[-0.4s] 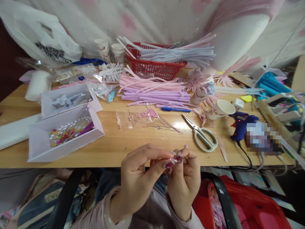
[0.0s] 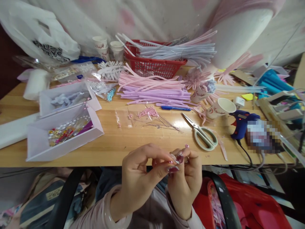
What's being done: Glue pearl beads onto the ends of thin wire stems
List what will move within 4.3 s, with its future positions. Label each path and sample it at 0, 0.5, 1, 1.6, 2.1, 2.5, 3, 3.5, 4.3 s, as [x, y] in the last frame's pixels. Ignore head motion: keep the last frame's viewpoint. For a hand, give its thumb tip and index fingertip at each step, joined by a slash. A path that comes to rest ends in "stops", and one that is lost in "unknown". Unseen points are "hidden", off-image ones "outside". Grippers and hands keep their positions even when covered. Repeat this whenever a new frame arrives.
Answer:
bent wire stem with pink pearl ends: [178, 158] [175, 156] [170, 155] [168, 155] [171, 148] [169, 144] [162, 144] [153, 142] [80, 104]
left hand: [174, 164]/[172, 161] [160, 145]/[163, 139] [168, 146]/[172, 147] [168, 143]/[167, 146] [139, 130]/[137, 140] [142, 133]/[143, 127] [157, 137]/[160, 142] [160, 141]/[156, 136] [72, 108]/[73, 107]
right hand: [179, 156]/[178, 158] [174, 153]/[172, 159] [169, 155]/[168, 162] [168, 153]/[167, 160] [172, 146]/[171, 152] [172, 144]/[171, 148] [166, 148]/[165, 151] [159, 145]/[158, 150] [157, 138]/[155, 139]

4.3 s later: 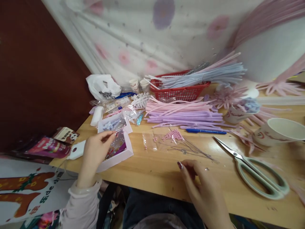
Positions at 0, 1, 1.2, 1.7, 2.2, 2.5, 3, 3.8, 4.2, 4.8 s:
bent wire stem with pink pearl ends: [119, 130] [125, 131] stops
left hand: [115, 134]/[115, 133] [181, 168]/[186, 171] [192, 171]/[197, 172] [206, 163]/[208, 150] [213, 168]/[213, 154] [206, 163]/[209, 154] [206, 169]/[215, 171] [166, 154]/[168, 158] [164, 156]/[167, 161] [166, 158]/[167, 162]
right hand: [182, 166]/[180, 167] [222, 161]/[223, 167] [230, 163]/[228, 167] [230, 173]/[226, 166] [223, 173]/[215, 168] [243, 181]/[233, 172] [245, 168]/[239, 163] [203, 154]/[197, 146] [205, 161]/[193, 153] [229, 174]/[224, 177]

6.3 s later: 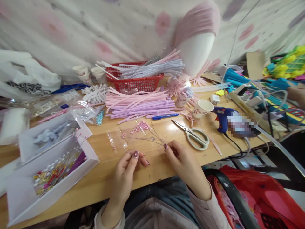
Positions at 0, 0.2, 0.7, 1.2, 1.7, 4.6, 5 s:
thin bare wire stem: [152, 141] [151, 141] [161, 146] [160, 148] [163, 146] [149, 155] [150, 153]
left hand: [137, 153]/[140, 156] [136, 153]/[140, 156] [158, 155]/[159, 152] [160, 157]/[161, 154] [153, 154]/[156, 157] [143, 162]/[145, 161] [147, 160]/[149, 157]
right hand: [165, 147]/[164, 152] [159, 147]/[156, 148] [162, 140]/[164, 149] [165, 139]/[169, 150] [176, 135]/[173, 135] [160, 150]/[156, 148] [159, 150]/[156, 148]

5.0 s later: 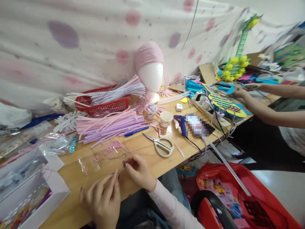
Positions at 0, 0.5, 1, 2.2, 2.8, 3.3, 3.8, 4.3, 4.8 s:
thin bare wire stem: [121, 170] [122, 170] [118, 170] [130, 149] [135, 153] [136, 153] [133, 153] [131, 150] [132, 154]
left hand: [115, 178]/[117, 174] [115, 180]/[118, 175] [113, 181]/[117, 174] [129, 154]/[130, 160] [132, 157]/[133, 160] [132, 157]/[134, 161] [129, 156]/[130, 160] [127, 156]/[130, 154] [127, 161]/[131, 159]
right hand: [126, 165]/[123, 164] [123, 161]/[123, 153] [117, 160]/[123, 163] [130, 141]/[133, 144] [137, 145]/[138, 150] [139, 144]/[139, 151] [137, 146]/[139, 151] [133, 143]/[136, 147] [136, 145]/[137, 150]

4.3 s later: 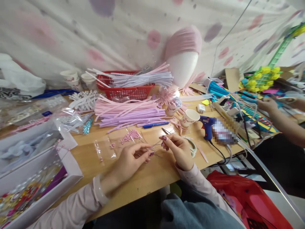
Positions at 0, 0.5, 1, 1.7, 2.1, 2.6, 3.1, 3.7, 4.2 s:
thin bare wire stem: [157, 144] [159, 149] [153, 148] [153, 152] [155, 149] [152, 149] stops
left hand: [151, 150]/[152, 149] [155, 156]/[155, 154] [149, 151]/[153, 151] [152, 150]/[148, 157] [151, 149]/[152, 150] [150, 149]/[150, 151] [149, 148]/[148, 150] stops
right hand: [163, 136]/[162, 142] [167, 140]/[165, 145] [156, 144]/[157, 148] [157, 146]/[158, 152] [156, 143]/[154, 151] [152, 145]/[153, 151] [152, 145]/[153, 151] [153, 147]/[154, 148] [154, 147]/[154, 149]

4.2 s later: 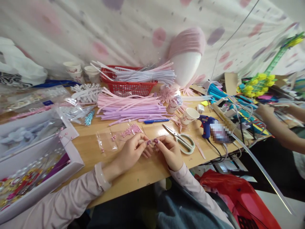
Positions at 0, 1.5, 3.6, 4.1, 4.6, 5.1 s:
blue hot glue gun: [206, 124] [206, 124] [192, 151] stops
left hand: [151, 140]/[148, 142] [155, 141]/[153, 148] [134, 144]/[137, 146] stops
right hand: [156, 139]/[155, 142] [159, 136]/[158, 140] [198, 151]/[185, 161] [202, 150]/[190, 166] [194, 150]/[186, 158] [205, 148]/[186, 159]

